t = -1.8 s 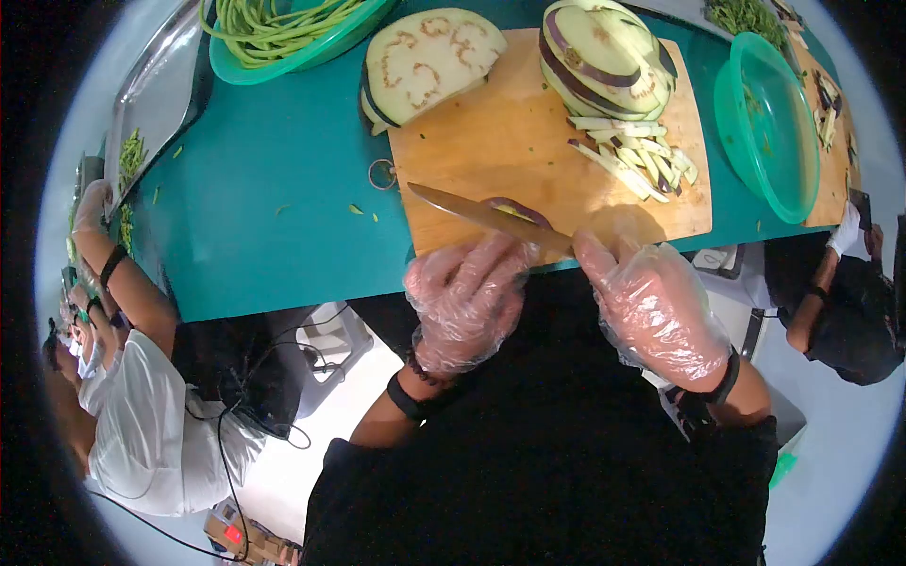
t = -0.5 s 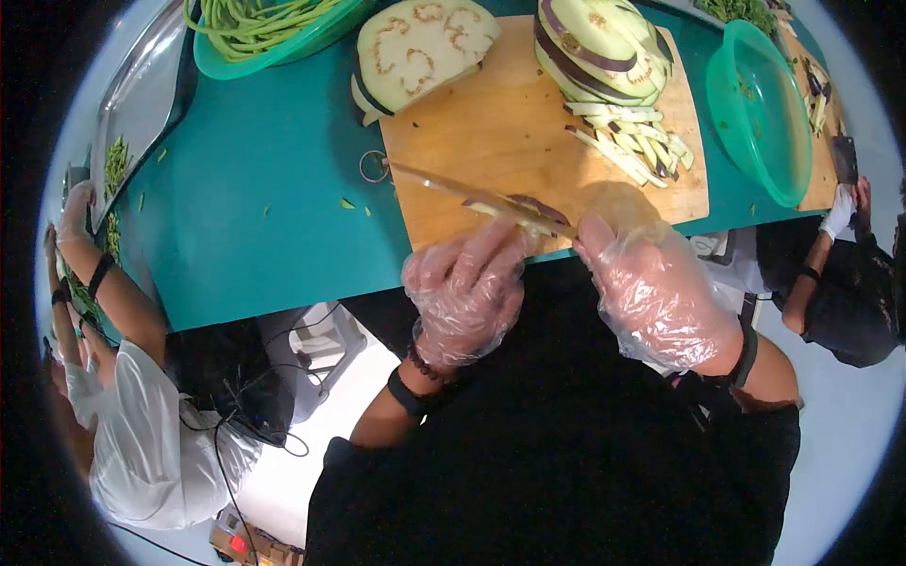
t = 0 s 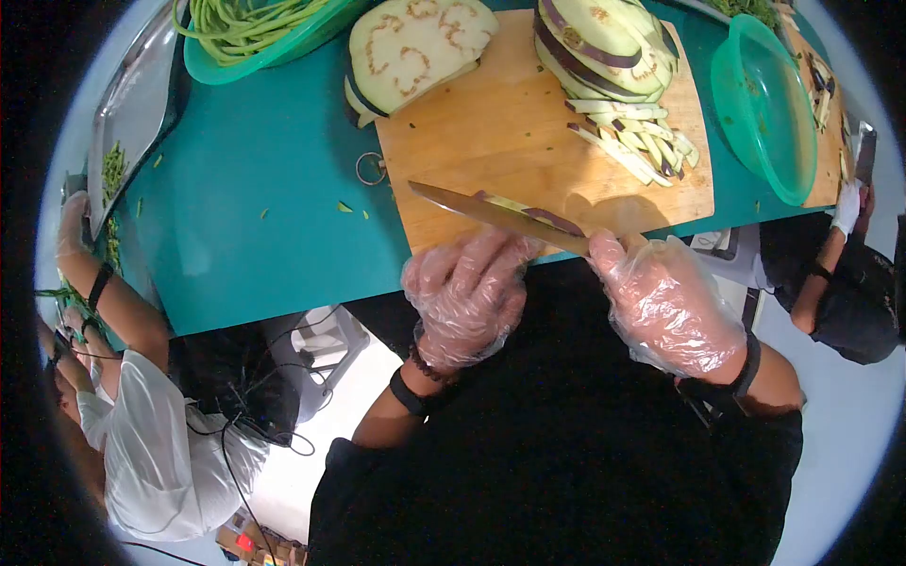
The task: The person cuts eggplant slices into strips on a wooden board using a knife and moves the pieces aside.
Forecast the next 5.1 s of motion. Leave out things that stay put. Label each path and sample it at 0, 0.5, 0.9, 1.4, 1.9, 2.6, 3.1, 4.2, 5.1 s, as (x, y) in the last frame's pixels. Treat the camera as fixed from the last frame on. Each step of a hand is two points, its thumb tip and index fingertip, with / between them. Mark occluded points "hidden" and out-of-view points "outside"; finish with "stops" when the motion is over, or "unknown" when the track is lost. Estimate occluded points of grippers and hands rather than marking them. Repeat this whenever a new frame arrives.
kitchen knife with yellow-green handle: (515, 222) (522, 227) (490, 213) (513, 207) (517, 219) (516, 221) (537, 188) (544, 226) (729, 149)
narrow eggplant slice remnant: (505, 229) (503, 230) (504, 226) (506, 217) (506, 219) (509, 222) (515, 217) (615, 174) (615, 174)
left hand: (501, 277)/(527, 242) (501, 274)/(524, 241) (505, 274)/(526, 243) (498, 279)/(529, 243) (501, 279)/(529, 243) (505, 272)/(527, 244) (500, 279)/(527, 243) (466, 314)/(485, 310) (491, 237)/(478, 216)
right hand: (618, 271)/(612, 255) (621, 269)/(613, 249) (589, 253)/(581, 233) (588, 255)/(598, 232) (591, 264)/(601, 243) (609, 267)/(599, 238) (593, 231)/(604, 219) (615, 271)/(626, 271) (727, 207)/(717, 196)

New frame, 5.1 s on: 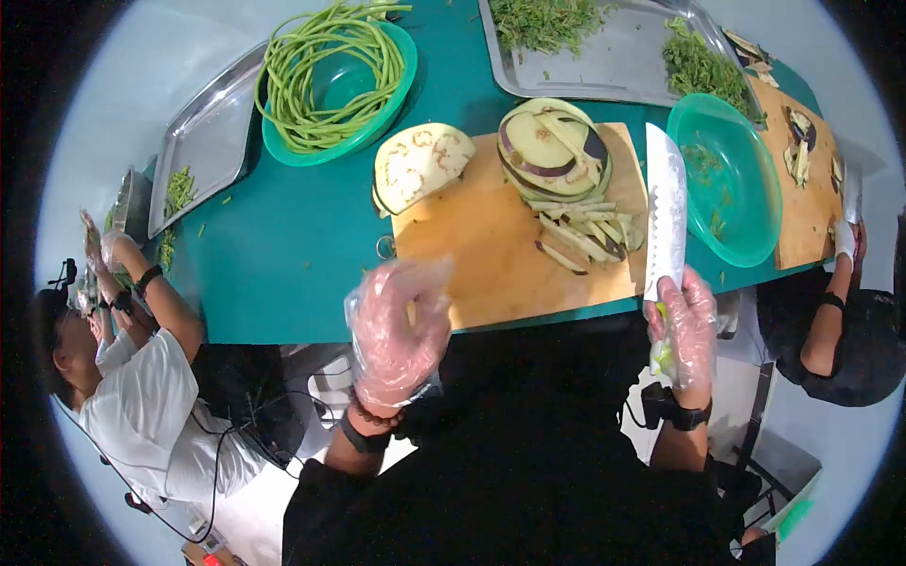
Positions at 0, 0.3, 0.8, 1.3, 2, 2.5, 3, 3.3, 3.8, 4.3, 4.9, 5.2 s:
kitchen knife with yellow-green handle: (665, 226) (669, 217) (672, 216) (664, 221) (523, 253) (516, 258) (520, 262) (500, 248) (519, 251) (516, 258) (523, 250) (514, 258)
small eggplant piece: hidden hidden (560, 123) (488, 251) stops
left hand: (441, 293)/(435, 280) (553, 198)/(563, 158) (587, 115)/(588, 104) (460, 269)/(439, 247) (484, 305)/(488, 270) (485, 308)/(497, 263) (486, 310)/(498, 266) (483, 311)/(501, 264) (482, 309)/(498, 262) (492, 310)/(499, 265) stops
right hand: (663, 277)/(658, 269) (662, 260)/(654, 255) (666, 264)/(663, 257) (653, 279)/(650, 262) (565, 312)/(573, 306) (572, 325)/(569, 306) (559, 320)/(570, 320) (542, 303)/(552, 299) (554, 305)/(570, 305) (554, 322)/(564, 320) (565, 303)/(577, 301) (559, 311)/(570, 308)

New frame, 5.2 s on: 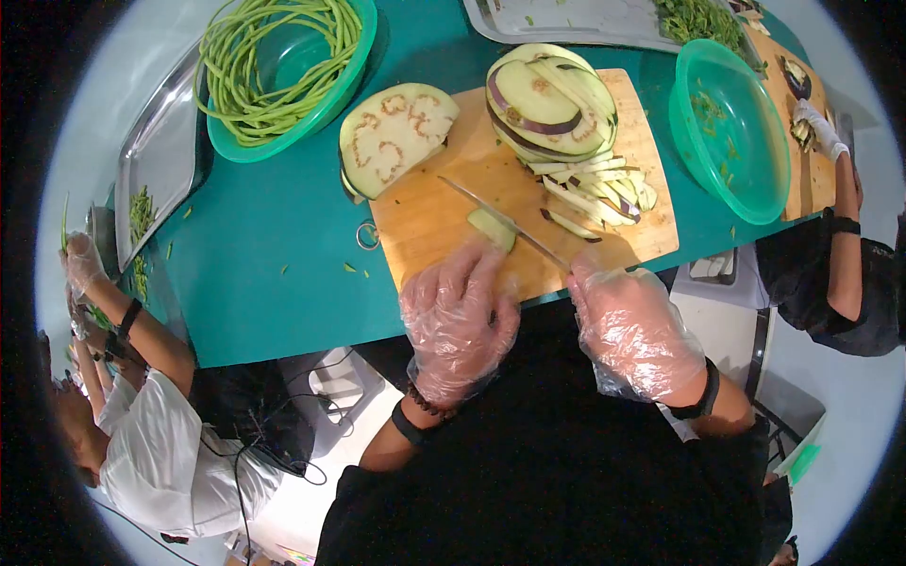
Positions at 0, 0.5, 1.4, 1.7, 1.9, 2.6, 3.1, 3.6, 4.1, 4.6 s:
kitchen knife with yellow-green handle: (517, 231) (514, 234) (520, 229) (548, 249) (521, 227) (531, 236) (521, 243) (520, 246) (521, 243) (527, 242)
small eggplant piece: (493, 228) (493, 224) (490, 227) (493, 226) (493, 228) (493, 231) (498, 208) (482, 231) (485, 231) (490, 229)
right hand: (574, 287)/(586, 282) (577, 290)/(580, 280) (568, 280)/(577, 271) (588, 299)/(596, 295) (578, 275)/(588, 271) (570, 301)/(582, 289) (584, 328)/(573, 275) (586, 327)/(575, 278) stops

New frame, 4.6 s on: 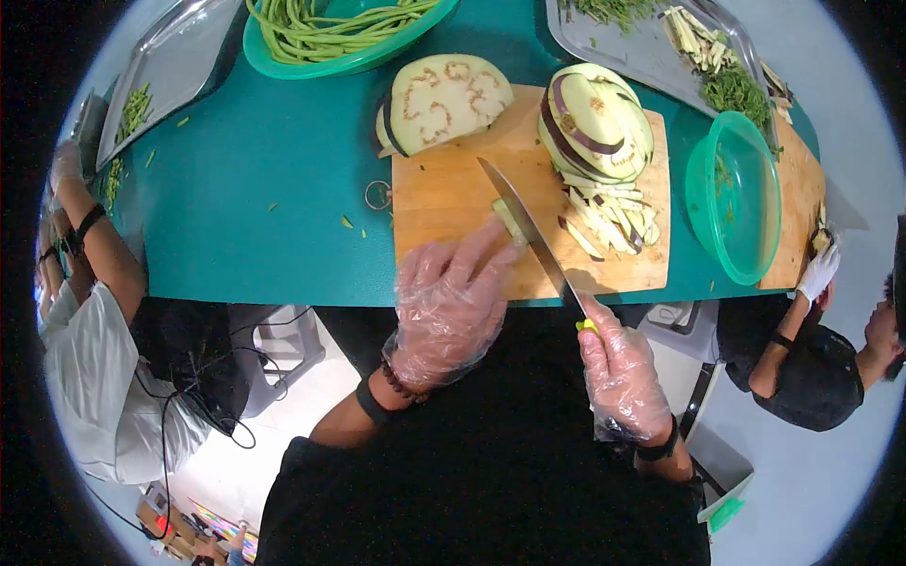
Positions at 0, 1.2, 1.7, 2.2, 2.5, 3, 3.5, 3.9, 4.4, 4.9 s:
kitchen knife with yellow-green handle: (538, 243) (533, 255) (539, 256) (544, 253) (544, 256) (572, 234) (511, 282) (597, 255) (573, 272) (621, 237)
small eggplant piece: (508, 221) (519, 224) (528, 235) (528, 243) (525, 238) (525, 238) (527, 243) (591, 233) (577, 223) hidden
left hand: (487, 291)/(510, 251) (486, 283)/(515, 244) (481, 288)/(515, 245) (492, 289)/(529, 246) (492, 286)/(528, 245) (494, 282)/(527, 239) (460, 288)/(484, 262) (466, 282)/(489, 256) (467, 286)/(495, 252) (465, 280)/(487, 255)
right hand: (581, 335)/(578, 288) (565, 325)/(583, 331) (566, 318)/(583, 319) (576, 320)/(588, 315) (575, 325)/(590, 321) (599, 314)/(611, 310) (550, 357)/(562, 358) (623, 318)/(636, 314) (622, 319)/(633, 325) (657, 283)/(670, 289)

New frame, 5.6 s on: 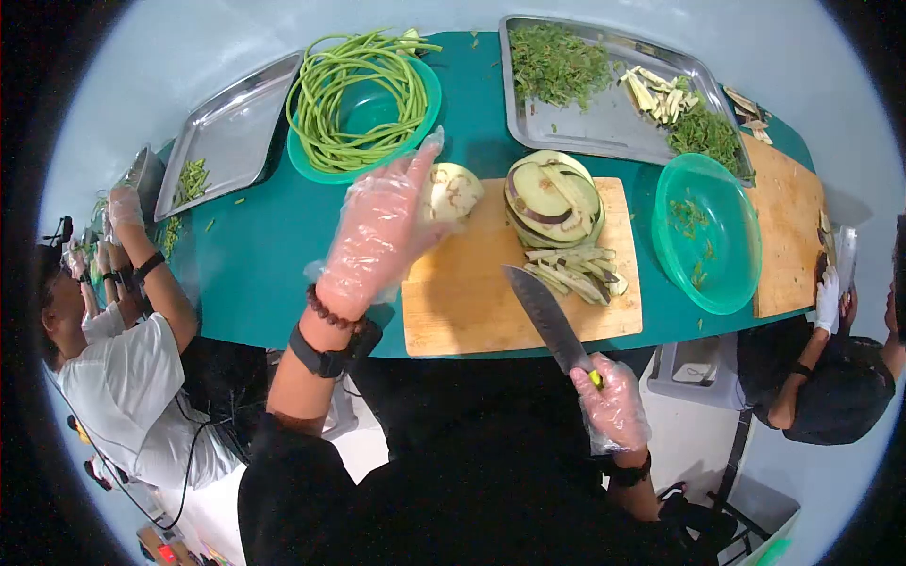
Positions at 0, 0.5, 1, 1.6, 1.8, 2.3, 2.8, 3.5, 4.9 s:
kitchen knife with yellow-green handle: (552, 325) (548, 328) (549, 328) (576, 314) (568, 311) (564, 314) (554, 312) (555, 314) (509, 297)
large half-round eggplant slice: (450, 192) (447, 189) (440, 211) (468, 303) (469, 308) (459, 315) (464, 307) (464, 316) (483, 301)
left hand: (442, 223)/(435, 137) (443, 220)/(435, 130) (439, 198)/(414, 125) (456, 352)/(473, 327) (449, 345)/(446, 276) (482, 362)/(420, 280) (494, 343)/(456, 281) (451, 370)/(423, 301) (490, 348)/(487, 311)
right hand: (572, 372)/(582, 372) (566, 376)/(578, 375) (565, 374)/(576, 374) (583, 367)/(596, 369) (578, 365)/(590, 370) (570, 368)/(582, 375) (565, 365)/(576, 370) (565, 372)/(575, 375) (550, 367)/(549, 348)

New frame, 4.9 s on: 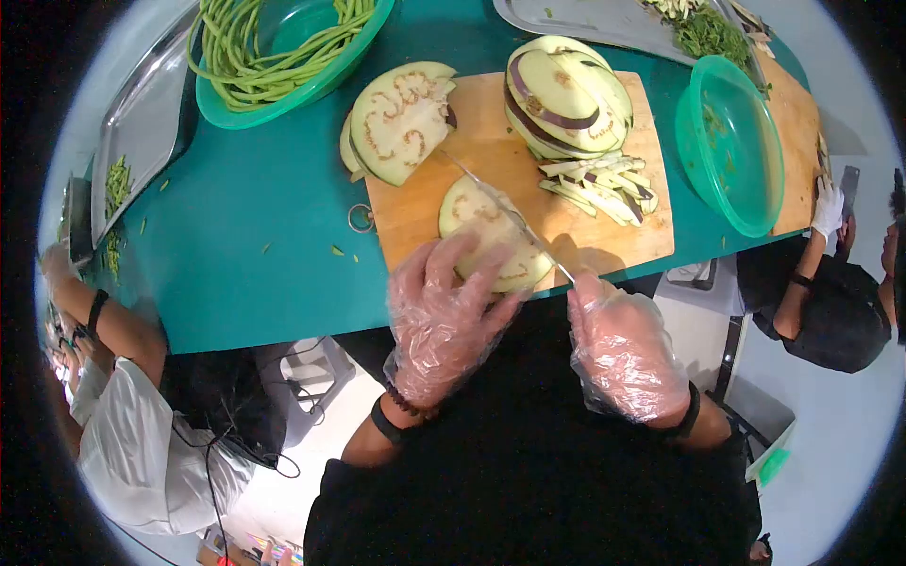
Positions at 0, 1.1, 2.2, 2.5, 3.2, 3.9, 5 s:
kitchen knife with yellow-green handle: (521, 226) (502, 223) (559, 198) (582, 217) (619, 253) (549, 236) (520, 244)
large half-round eggplant slice: (490, 236) (490, 237) (491, 242) (492, 241) (464, 218) (491, 239) (487, 245)
left hand: (506, 294)/(501, 252) (502, 294)/(502, 250) (501, 292)/(499, 250) (502, 292)/(500, 248) (584, 260)/(593, 211) (469, 277)/(461, 226) (466, 273)/(466, 232)
right hand: (584, 311)/(581, 287) (559, 295)/(563, 276) (589, 267)/(593, 247) (612, 279)/(617, 251) (660, 292)/(665, 257) (602, 305)/(597, 283) (583, 326)/(582, 297)

